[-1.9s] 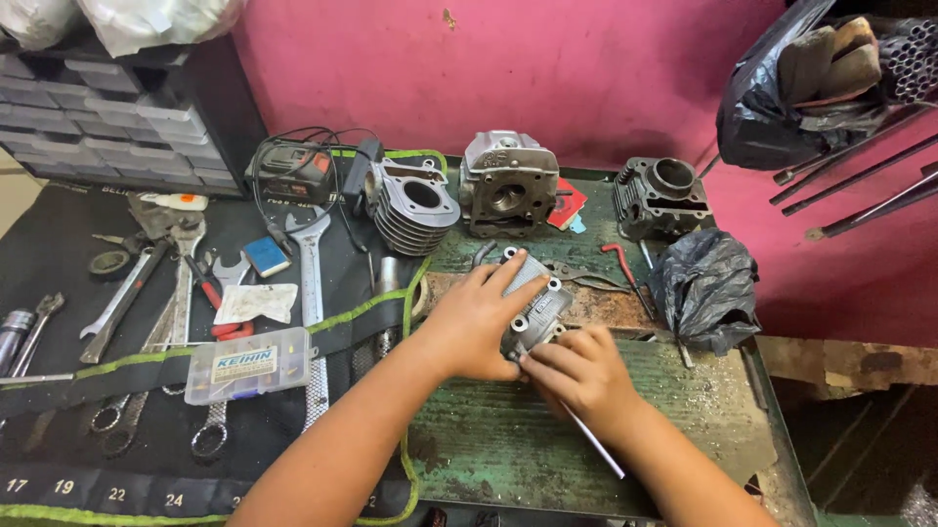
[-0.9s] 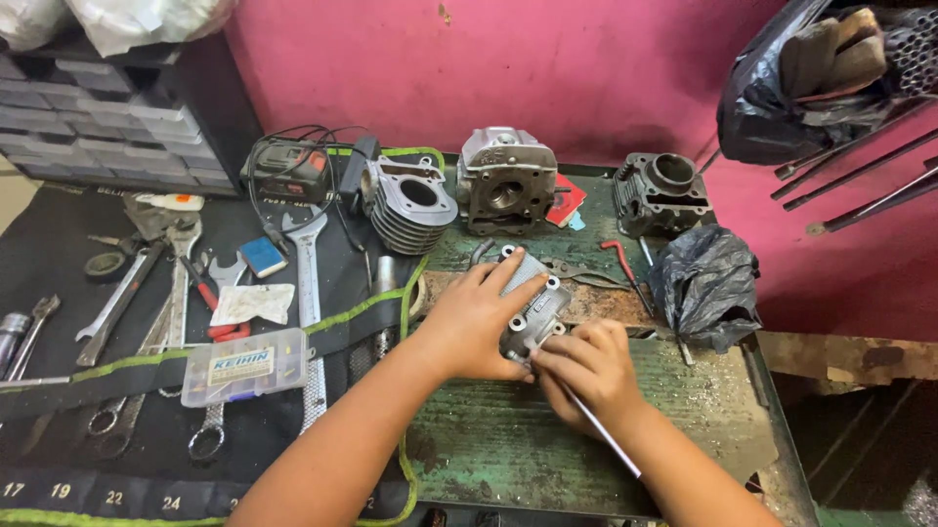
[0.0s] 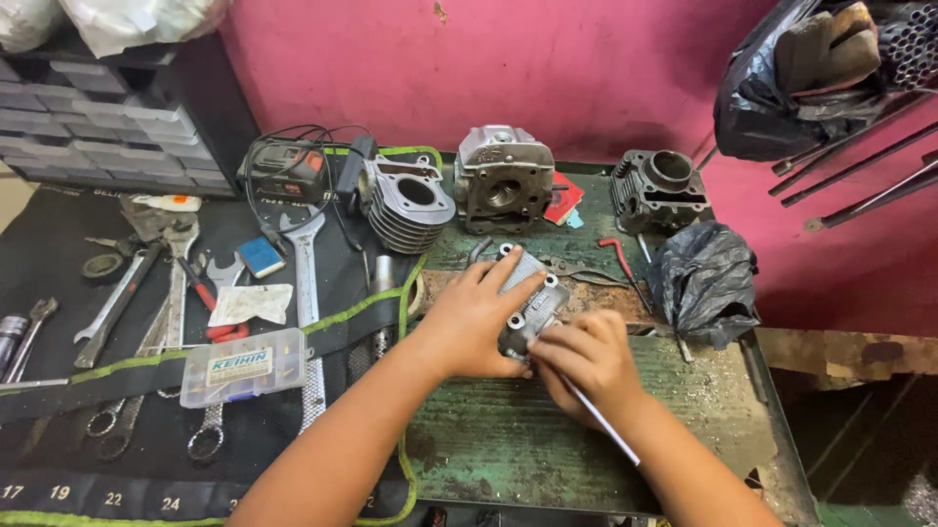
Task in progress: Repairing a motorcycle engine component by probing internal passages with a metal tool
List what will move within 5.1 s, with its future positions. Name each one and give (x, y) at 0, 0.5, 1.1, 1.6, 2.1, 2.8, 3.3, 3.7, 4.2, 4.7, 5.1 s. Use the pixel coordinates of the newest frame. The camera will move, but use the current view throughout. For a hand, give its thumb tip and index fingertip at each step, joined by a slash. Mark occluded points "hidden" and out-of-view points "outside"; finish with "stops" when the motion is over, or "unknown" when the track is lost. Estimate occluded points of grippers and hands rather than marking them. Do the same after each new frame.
long thin metal rod tool: (591, 408) (596, 402) (577, 417) (569, 424) (592, 413) (601, 415) (600, 421) (628, 396) stops
left hand: (521, 373)/(540, 276) (521, 377)/(542, 277) (515, 374)/(544, 272) (512, 375)/(542, 278) (524, 371)/(540, 275) (525, 368)/(540, 274) (522, 368)/(541, 274) (519, 366)/(541, 278) (525, 352)/(523, 259) (497, 351)/(530, 276) (529, 358)/(519, 269)
right hand: (540, 354)/(532, 349) (544, 346)/(536, 341) (531, 362)/(523, 358) (521, 370)/(519, 356) (546, 359)/(537, 356) (546, 360)/(543, 351) (543, 372)/(538, 361) (578, 337)/(578, 331) stops

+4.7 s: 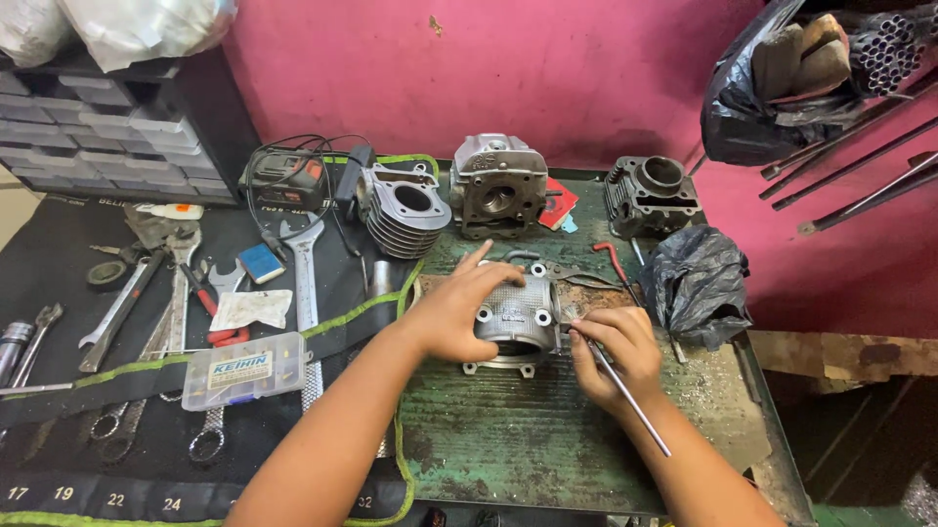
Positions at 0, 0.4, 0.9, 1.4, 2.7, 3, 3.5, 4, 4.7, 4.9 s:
silver aluminium cylinder head: (511, 313) (511, 312) (518, 313) (520, 314) (520, 325) (519, 324) (518, 326) (521, 325) (534, 320) (540, 322)
long thin metal rod tool: (623, 389) (619, 387) (618, 392) (611, 394) (602, 395) (600, 398) (603, 396) (604, 384) (607, 356) (608, 340)
left hand: (490, 352)/(523, 279) (522, 358)/(512, 272) (496, 333)/(529, 286) (513, 358)/(521, 260) (480, 315)/(529, 275) (478, 327)/(523, 264) (500, 385)/(525, 273) (508, 370)/(523, 280) (521, 371)/(517, 282) (524, 380)/(522, 286)
right hand: (573, 331)/(570, 326) (570, 330)/(569, 325) (567, 334)/(567, 327) (561, 339)/(560, 334) (535, 364)/(534, 358) (533, 366)/(532, 359) (537, 361)/(535, 355) (532, 352)/(533, 345) (534, 334)/(531, 329) (538, 330)/(535, 325)

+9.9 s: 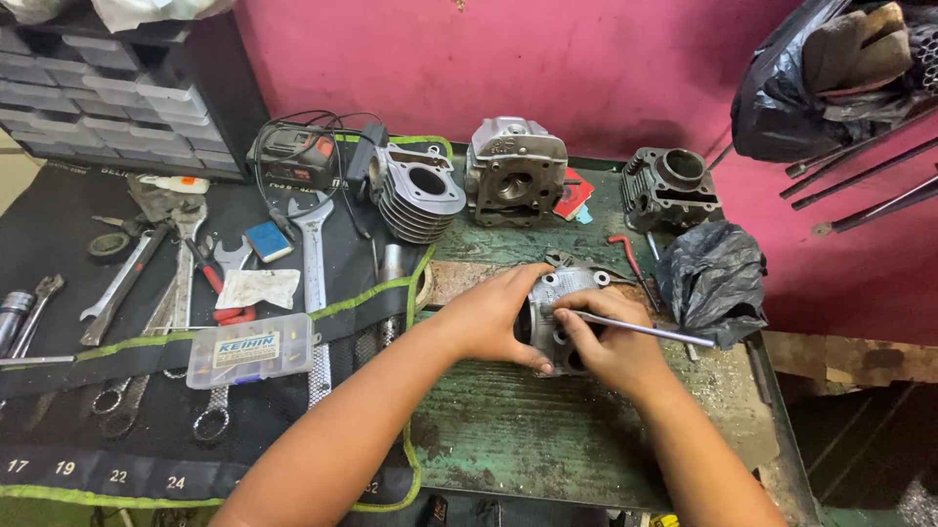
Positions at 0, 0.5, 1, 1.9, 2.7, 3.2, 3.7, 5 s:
right hand: (561, 312)/(556, 309) (557, 319)/(553, 320) (558, 323)/(556, 329) (553, 315)/(545, 313) (553, 310)/(547, 306) (554, 319)/(547, 317) (554, 314)/(546, 308) (556, 336)/(554, 338)

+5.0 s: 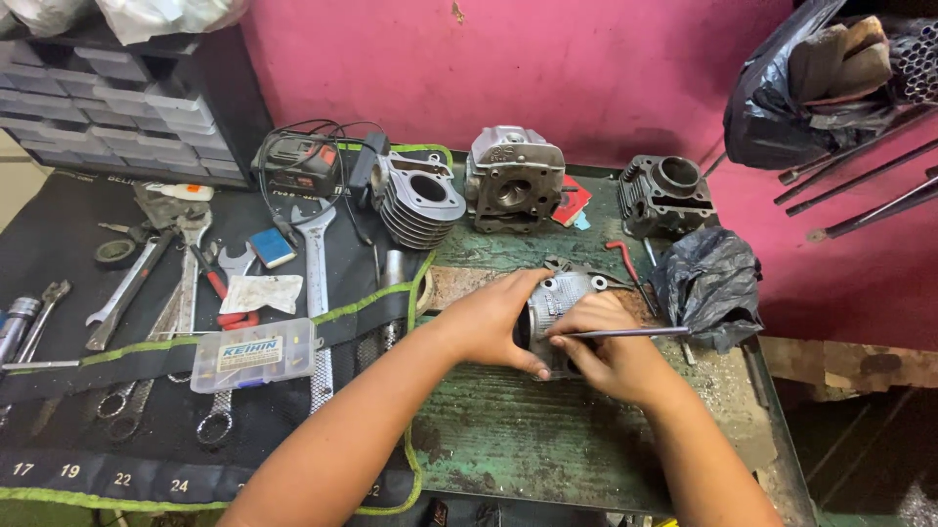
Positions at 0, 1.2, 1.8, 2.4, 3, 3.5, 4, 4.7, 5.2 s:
silver aluminium cylinder head: (561, 319) (561, 319) (563, 320) (560, 321) (564, 320) (564, 323) (560, 318) (542, 304) (539, 302)
long thin metal rod tool: (619, 332) (612, 361) (617, 361) (618, 362) (653, 356) (685, 354) (687, 338) (671, 338) (653, 325)
left hand: (547, 381)/(550, 274) (540, 390)/(551, 273) (535, 397)/(558, 275) (532, 394)/(560, 275) (531, 390)/(572, 283) (532, 392)/(546, 299) (535, 376)/(537, 295) (541, 347)/(521, 282) (541, 339)/(513, 285)
right hand: (553, 338)/(552, 340) (545, 350)/(545, 348) (550, 341)/(549, 339) (553, 359)/(553, 359) (575, 343)/(569, 341) (613, 312)/(609, 308) (620, 306)/(618, 302) (617, 320)/(610, 322) (597, 331)/(597, 334)

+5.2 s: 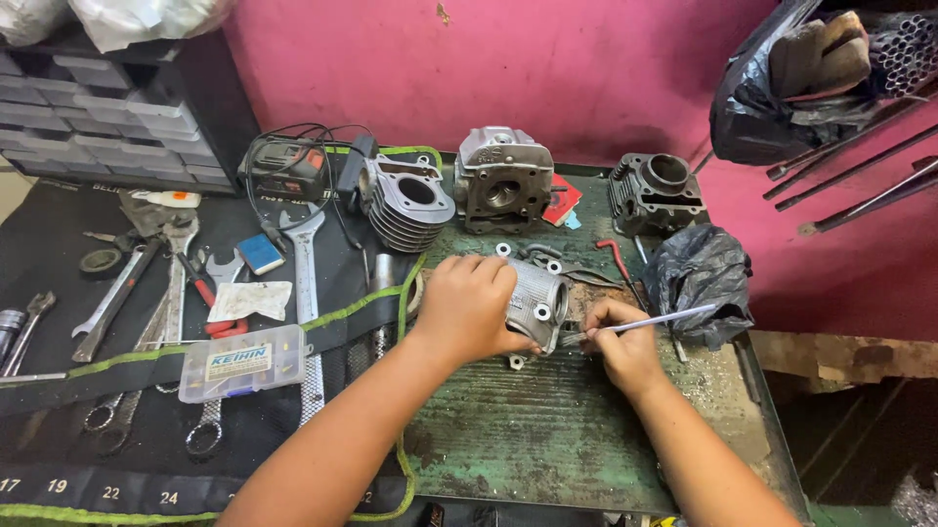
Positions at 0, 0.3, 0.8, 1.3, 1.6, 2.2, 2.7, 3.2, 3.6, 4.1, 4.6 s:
left hand: (529, 341)/(500, 287) (534, 352)/(532, 272) (538, 350)/(550, 283) stops

